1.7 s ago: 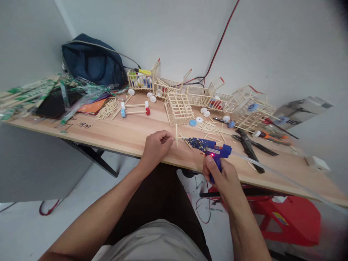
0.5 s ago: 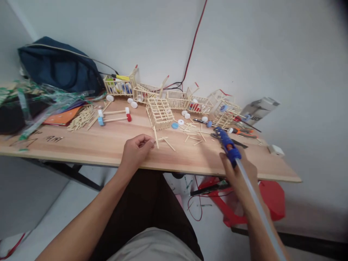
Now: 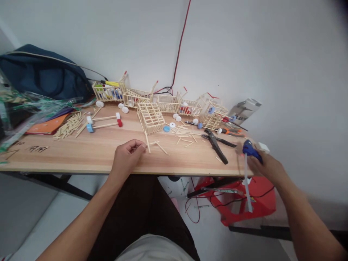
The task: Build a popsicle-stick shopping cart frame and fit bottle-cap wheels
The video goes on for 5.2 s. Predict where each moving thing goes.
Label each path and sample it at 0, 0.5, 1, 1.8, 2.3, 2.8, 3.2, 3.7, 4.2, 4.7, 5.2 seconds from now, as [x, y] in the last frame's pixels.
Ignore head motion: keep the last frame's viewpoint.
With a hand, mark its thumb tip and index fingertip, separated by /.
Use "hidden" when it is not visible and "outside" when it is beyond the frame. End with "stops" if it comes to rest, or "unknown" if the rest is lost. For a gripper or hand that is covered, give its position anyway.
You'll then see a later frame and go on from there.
blue hot glue gun: [251, 151] [246, 153] [243, 154] stops
cross-shaped wooden stick assembly: [148, 144] [148, 145] [147, 145] [144, 143] [143, 144] [146, 146] [146, 146] [146, 146] [149, 148] [153, 149] [157, 153]
short wooden stick: [162, 148] [162, 148] [162, 148] [153, 148] [165, 148] [164, 141] [161, 142] [174, 143] [174, 147] [175, 150] [168, 149]
left hand: [145, 146]/[145, 150] [145, 147]/[145, 151] [144, 147]/[145, 151] [141, 146]/[142, 151] [140, 148]/[142, 151] [142, 149]/[143, 153] [142, 149]/[143, 153] [142, 149]/[143, 152] [145, 150]/[145, 154] [149, 150]/[149, 155] [153, 154]/[153, 158]
right hand: [249, 156]/[251, 152] [250, 161]/[255, 157] [169, 151]/[171, 151] [155, 151]/[159, 151] [170, 152]/[171, 154] [164, 151]/[167, 150] [160, 151]/[163, 151] [171, 147]/[174, 147] [172, 150]/[174, 140] [176, 146]/[179, 141] [167, 144]/[169, 140]

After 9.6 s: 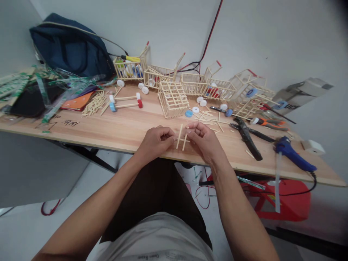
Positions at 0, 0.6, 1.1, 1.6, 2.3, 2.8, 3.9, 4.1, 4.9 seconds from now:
right hand: [186, 131]/[188, 129] [186, 131]/[188, 130] [186, 131]/[187, 129] [187, 129]/[186, 130] [186, 129]/[186, 130] [189, 127]/[184, 129] [186, 136]/[187, 144] [185, 136]/[185, 143] [182, 140]/[182, 152]

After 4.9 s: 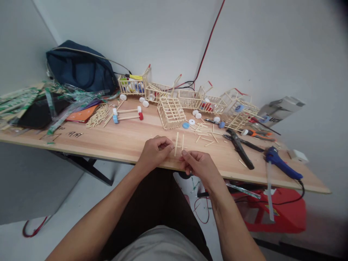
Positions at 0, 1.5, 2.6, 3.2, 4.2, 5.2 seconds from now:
cross-shaped wooden stick assembly: [176, 146] [176, 145] [176, 127] [176, 114] [174, 112] [174, 112]
short wooden stick: [183, 144] [182, 143] [182, 126] [182, 112] [179, 111] [179, 111]
left hand: [172, 147]/[172, 150] [173, 146]/[172, 151] [172, 129]/[171, 133] [169, 111]/[168, 116] stops
right hand: [181, 151]/[181, 162] [180, 153]/[182, 162] [191, 129]/[189, 137] [187, 110]/[188, 115] [183, 110]/[183, 114] [182, 111]/[183, 115]

